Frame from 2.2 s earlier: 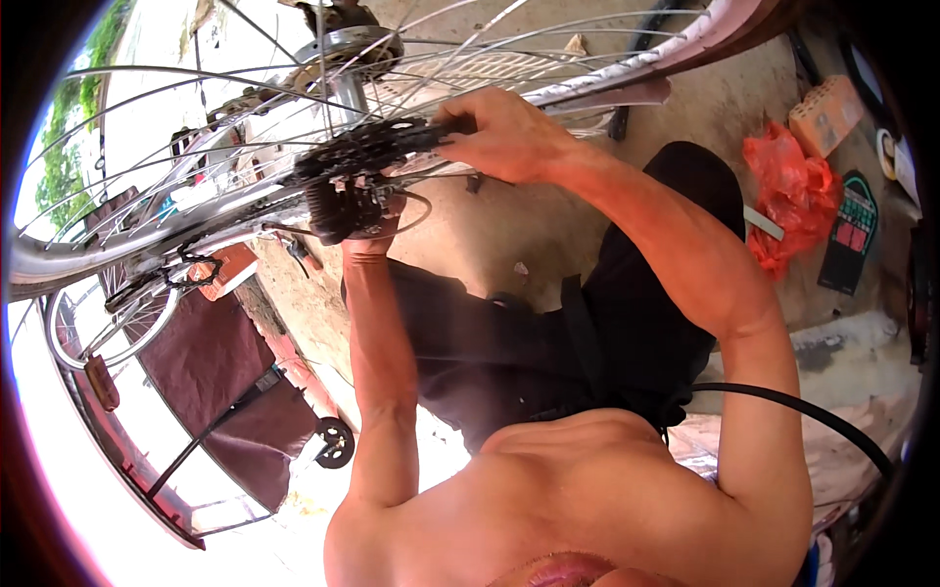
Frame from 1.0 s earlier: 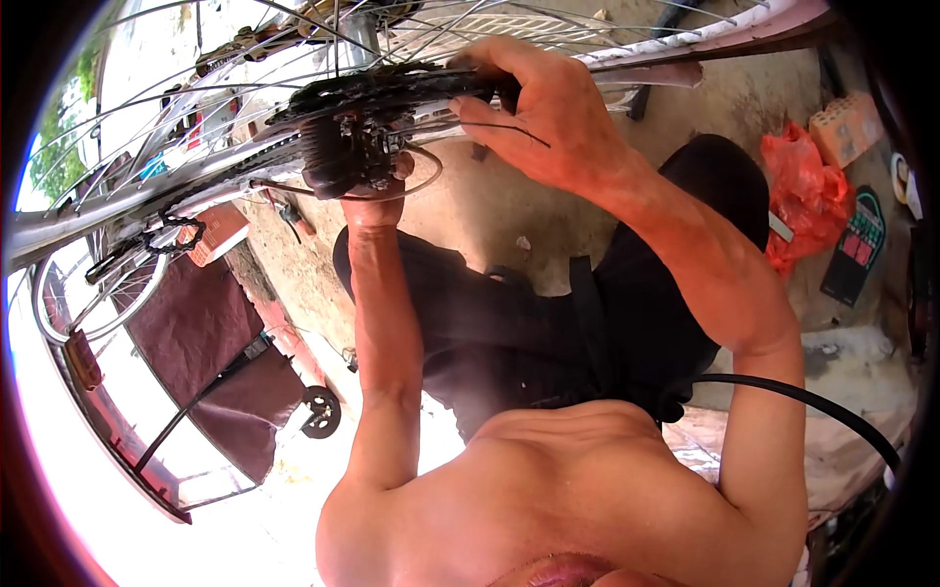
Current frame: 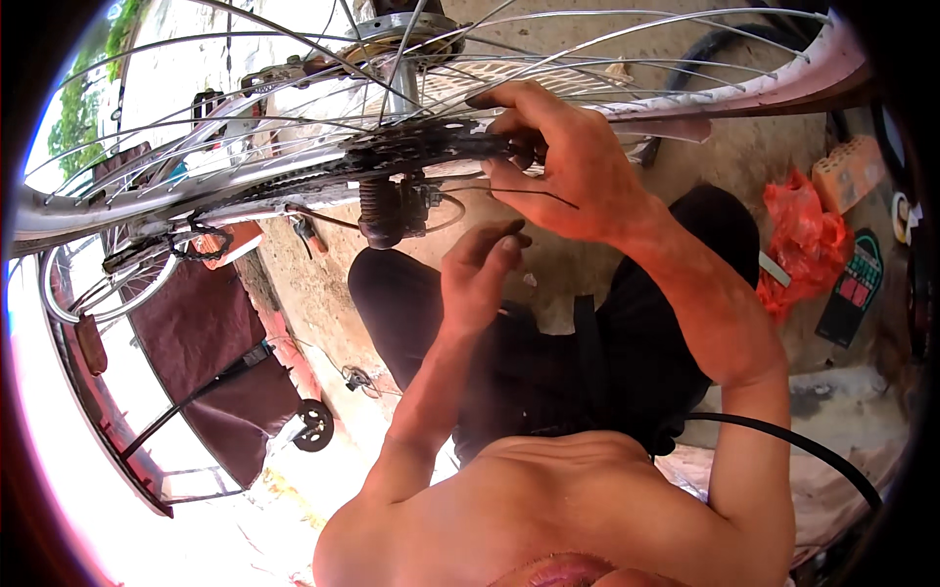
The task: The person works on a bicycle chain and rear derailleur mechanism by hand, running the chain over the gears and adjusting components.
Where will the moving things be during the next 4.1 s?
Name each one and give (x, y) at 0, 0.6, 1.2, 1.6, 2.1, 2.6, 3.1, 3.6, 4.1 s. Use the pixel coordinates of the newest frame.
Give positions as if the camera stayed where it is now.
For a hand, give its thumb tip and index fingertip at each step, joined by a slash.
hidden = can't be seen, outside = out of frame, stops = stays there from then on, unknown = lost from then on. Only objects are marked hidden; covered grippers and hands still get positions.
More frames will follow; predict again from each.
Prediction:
black bicycle chain: (441, 145) (445, 142) (447, 141) (460, 145) (499, 144) (543, 140) (511, 128) (418, 139) (414, 139)
left hand: (506, 240)/(514, 227) (556, 202)/(556, 179) (573, 208)/(582, 193) (582, 214)/(584, 192) (599, 215)/(589, 155) (597, 249)/(557, 106) (577, 275)/(549, 99) (580, 281)/(573, 115) (560, 328)/(570, 229)
right hand: (497, 167)/(484, 100) (504, 166)/(486, 102) (514, 178)/(488, 111) (526, 177)/(488, 107) (573, 185)/(531, 100) (683, 161)/(655, 95) (626, 153)/(570, 46) (508, 173)/(413, 98) (492, 182)/(400, 100)

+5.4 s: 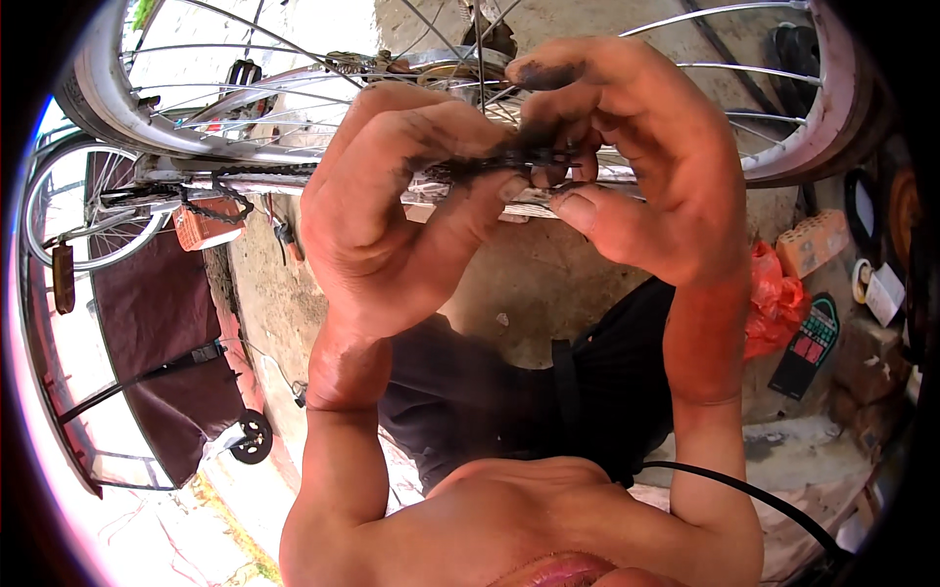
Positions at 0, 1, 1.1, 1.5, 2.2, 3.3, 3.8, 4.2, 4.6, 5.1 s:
black bicycle chain: (514, 158) (540, 150) (542, 161) (540, 150) (530, 133) (506, 144) (458, 146) (434, 144) (458, 138) (461, 142)
left hand: (501, 188)/(484, 134) (449, 115)/(425, 60) (439, 110)/(424, 58) (388, 78)/(398, 30) (344, 40)/outside (373, 113)/(413, 51) (384, 141)/(358, 63) (365, 136)/(353, 86) (385, 127)/(363, 72) (366, 141)/(344, 81)
right hand: (584, 217)/(528, 62) (559, 187)/(550, 157) (550, 188)/(543, 165) (553, 186)/(547, 170) (557, 181)/(550, 162) (558, 185)/(559, 164) (563, 190)/(566, 168) (562, 188)/(567, 171) (567, 187)/(569, 170) (567, 189)/(566, 158)

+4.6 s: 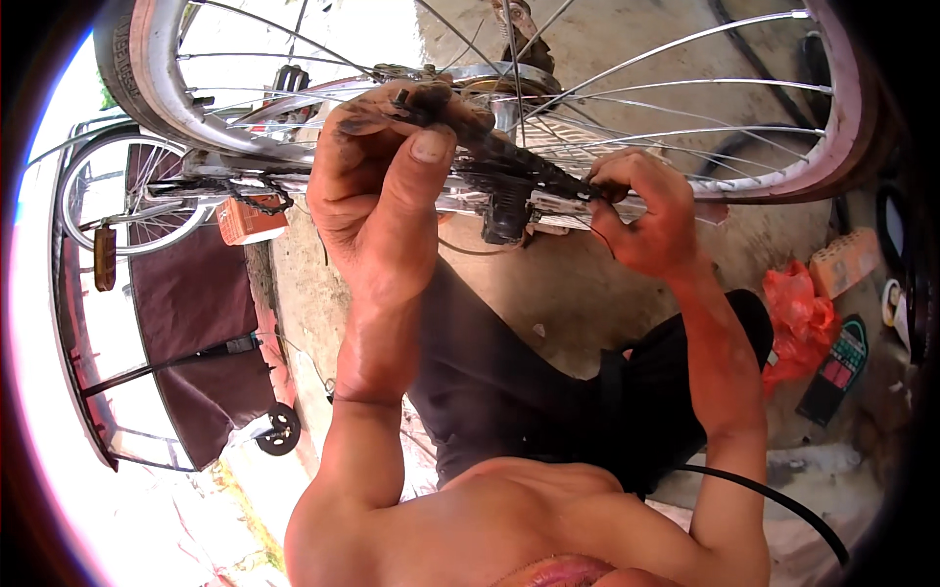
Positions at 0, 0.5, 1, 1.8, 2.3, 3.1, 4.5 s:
black bicycle chain: (499, 151) (501, 156) (548, 168) (557, 179) (565, 188) (512, 179) (319, 186)
left hand: (432, 141)/(412, 89) (415, 152)/(395, 97) (512, 170)/(480, 110) (542, 200)/(539, 145) (559, 202)/(556, 161) (460, 198)/(443, 148) (182, 164)/(176, 155)
right hand: (602, 201)/(604, 184) (601, 203)/(600, 173) (579, 206)/(580, 160) (584, 202)/(590, 168) (579, 207)/(587, 172) (629, 188)/(637, 160) (677, 208)/(678, 190)

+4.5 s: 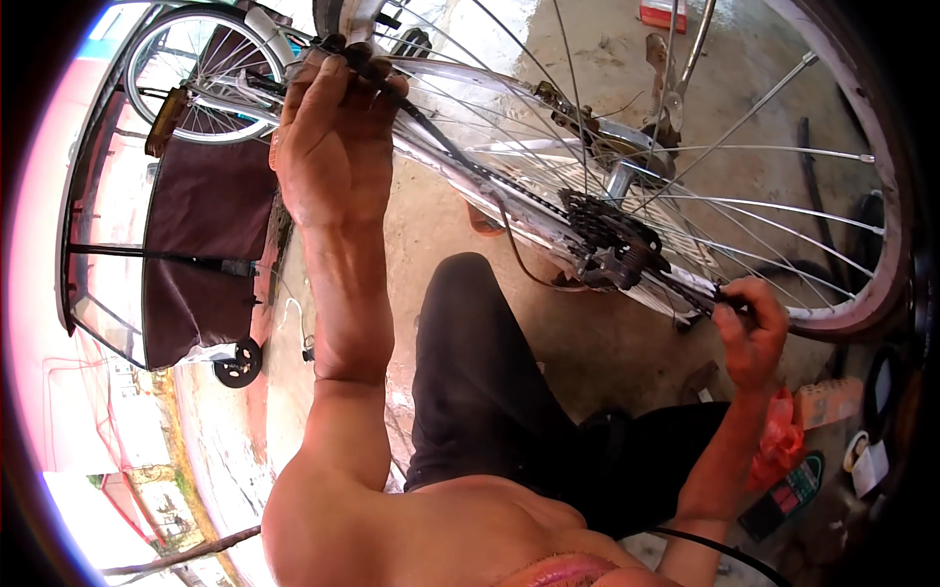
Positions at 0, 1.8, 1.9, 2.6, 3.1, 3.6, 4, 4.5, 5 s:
black bicycle chain: (470, 164) (585, 145) (586, 142) (617, 150) (608, 140) (611, 143) (632, 150) (639, 155) (629, 146)
left hand: (331, 66)/(331, 53) (555, 135)/outside (559, 133)/outside (609, 131)/(630, 34) (600, 142)/(629, 71) (599, 141)/(627, 77) (604, 145)/(633, 83) (629, 161)/(643, 100) (616, 163)/(637, 107)
right hand: (725, 310)/(731, 296) (701, 314)/(704, 302) (701, 314)/(704, 302) (687, 317)/(690, 301) (675, 315)/(677, 301) (665, 310)/(672, 293) (668, 284)/(684, 263) (659, 266)/(667, 247) (660, 269)/(657, 254)

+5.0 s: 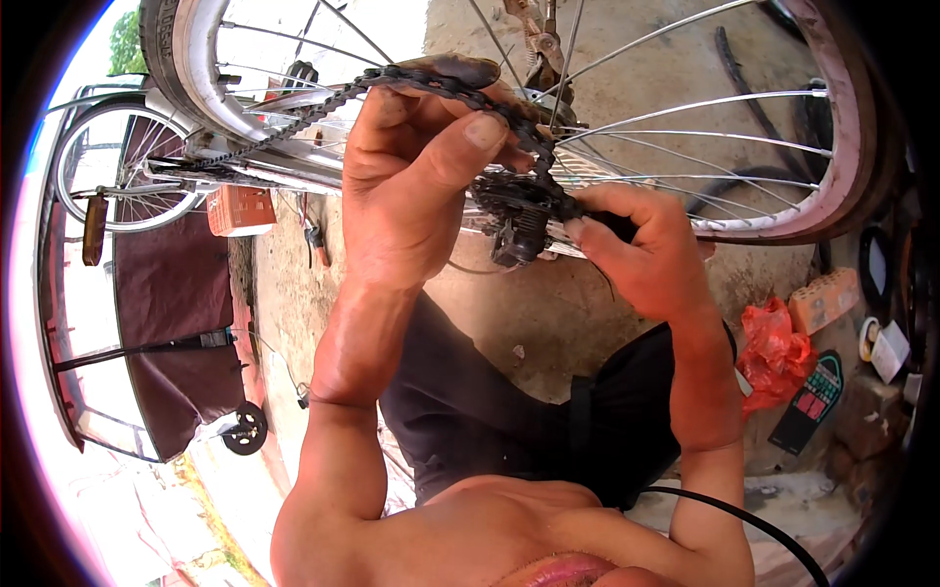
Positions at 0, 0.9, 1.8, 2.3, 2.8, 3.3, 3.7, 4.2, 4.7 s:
black bicycle chain: (492, 107) (425, 117) (429, 141) (437, 137) (429, 142) (430, 145) (421, 154) (410, 160) (400, 160)
black rear derailleur: (520, 232) (544, 230) (550, 227) (547, 228) (547, 228) (541, 229) (531, 227) (527, 230) (514, 226)
left hand: (465, 131)/(472, 63) (486, 182)/(477, 142) (523, 207)/(515, 184) (531, 211)/(520, 187) (513, 210)/(519, 192) (500, 209)/(495, 198) (480, 210)/(487, 193) (429, 194)/(437, 177) (395, 183)/(403, 167)
right hand: (580, 224)/(573, 209) (597, 212)/(581, 205) (607, 252)/(577, 203) (596, 251)/(590, 237) (593, 211)/(597, 187) (608, 192)/(609, 162) (594, 215)/(588, 188) (592, 223)/(585, 182) (585, 227)/(576, 182)

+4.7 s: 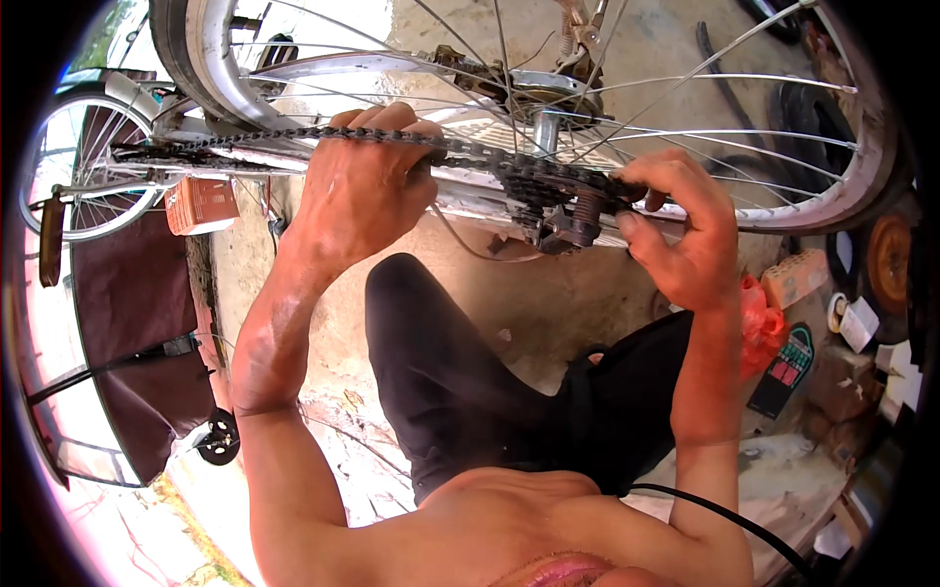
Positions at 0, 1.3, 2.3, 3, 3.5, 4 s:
black bicycle chain: (433, 141) (448, 135) (398, 132) (401, 135) (461, 135) (469, 137)
left hand: (418, 166)/(428, 148) (419, 162)/(430, 150) (434, 162)/(442, 151) (367, 194)/(360, 158) (422, 143)/(439, 117) (449, 150)/(463, 123)
right hand: (630, 220)/(628, 178) (509, 337)/(506, 302) (453, 204)/(479, 152) (442, 202)/(456, 155) (426, 202)/(445, 165) (399, 204)/(433, 179)

